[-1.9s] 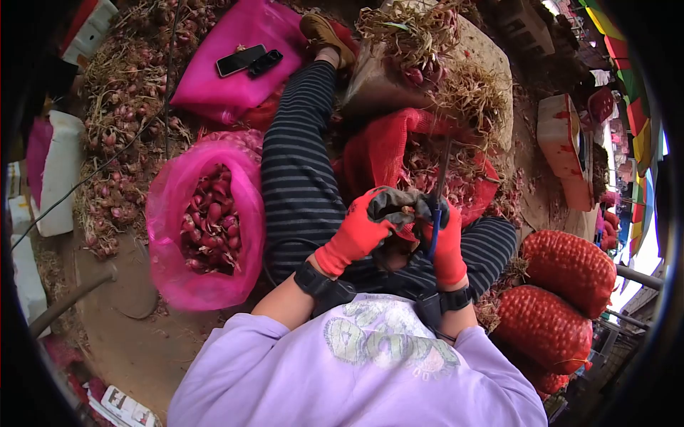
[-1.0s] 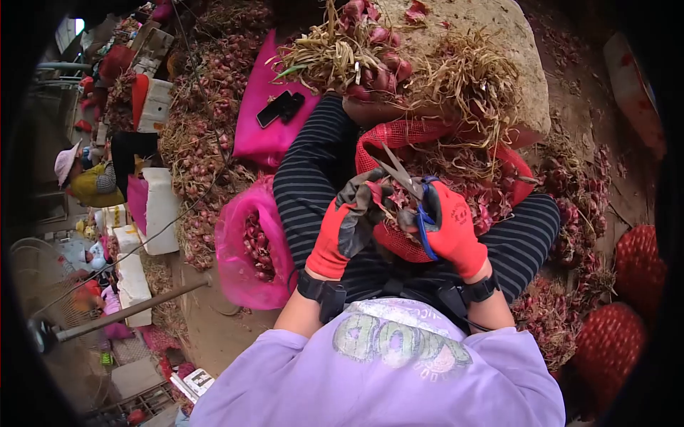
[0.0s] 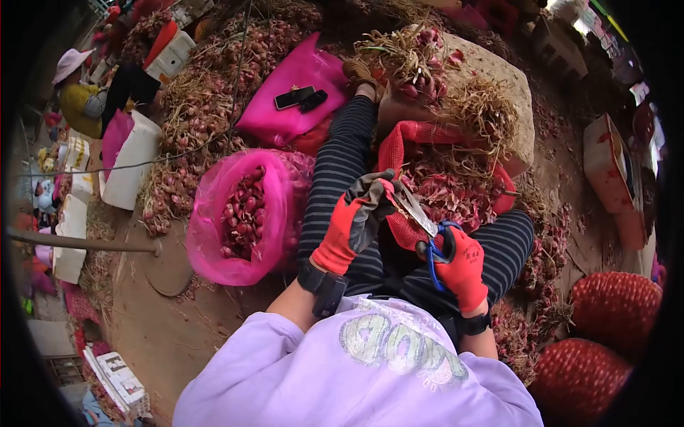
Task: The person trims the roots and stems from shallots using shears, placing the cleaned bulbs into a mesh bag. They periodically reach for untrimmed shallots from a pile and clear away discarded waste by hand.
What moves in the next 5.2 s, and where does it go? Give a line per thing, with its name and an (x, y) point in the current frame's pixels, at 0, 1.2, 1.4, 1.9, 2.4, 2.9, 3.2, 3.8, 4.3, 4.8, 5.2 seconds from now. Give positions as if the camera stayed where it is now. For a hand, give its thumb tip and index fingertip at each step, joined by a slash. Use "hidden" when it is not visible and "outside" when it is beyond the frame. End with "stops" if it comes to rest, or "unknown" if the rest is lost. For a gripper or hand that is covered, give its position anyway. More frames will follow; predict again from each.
blue-handled shears: (432, 231) (424, 213) (434, 204) (421, 214) (446, 206) (419, 221) (426, 217) (464, 189) (512, 197) (487, 108) (507, 155)
small red shallot: (388, 189) (407, 215) (402, 218) (409, 216) (411, 222) (390, 202) (394, 203) hidden hidden hidden hidden
bundle of dry shallot stalks: (481, 109) (481, 109) (481, 109) (481, 109) (481, 109) (481, 109) (481, 109) (481, 109) (490, 104) (461, 125) (460, 130)
left hand: (371, 185)/(386, 173) (401, 223)/(408, 207) (400, 226)/(407, 215) (402, 214)/(411, 207) (408, 225)/(414, 216) (392, 209)/(387, 196) (398, 209)/(395, 197) (346, 167)/(347, 147) (495, 134)/(474, 105) (461, 113)/(459, 102) (432, 152)/(433, 123)
right hand: (423, 248)/(441, 232) (416, 225)/(420, 217) (433, 211)/(439, 201) (416, 222)/(421, 215) (440, 214)/(445, 213) (413, 236)/(430, 222) (420, 233)/(430, 225) (454, 201)/(457, 195) (499, 201)/(497, 193) (481, 120)/(484, 112) (499, 159)/(498, 149)

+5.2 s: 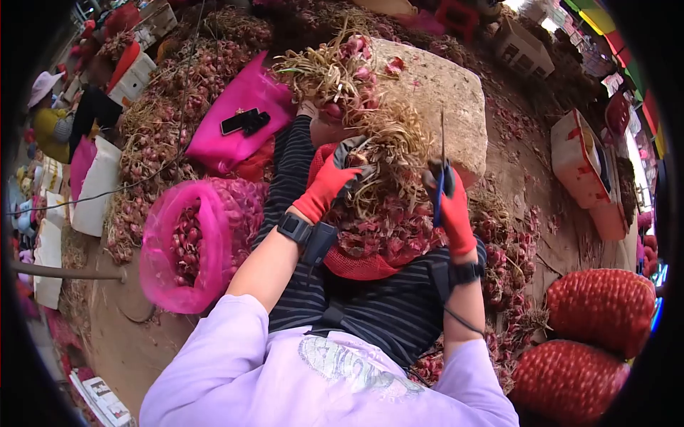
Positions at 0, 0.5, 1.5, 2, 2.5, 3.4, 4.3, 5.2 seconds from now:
blue-handled shears: (442, 171) (395, 248) (386, 242) (392, 233) (443, 244) (399, 232) (461, 197) (438, 191)
bundle of dry shallot stalks: (390, 147) (370, 191) (367, 197) (366, 196) (373, 201) (388, 198) (383, 216) (396, 169)
small shallot clump with dry husks: hidden hidden hidden (322, 198) (309, 189) (351, 169) (407, 75) (407, 75)
left hand: (358, 175)/(359, 143) (343, 217)/(340, 191) (331, 210)/(323, 188) (325, 211)/(321, 187) (297, 180)/(319, 176) (358, 189)/(362, 152) (359, 244)/(374, 208) (404, 253)/(403, 203)
right hand: (431, 177)/(433, 164) (391, 252)/(387, 260) (384, 252)/(376, 258) (385, 245)/(397, 245) (430, 263)/(432, 253) (391, 246)/(392, 241) (453, 215)/(462, 200) (425, 202)/(423, 188)

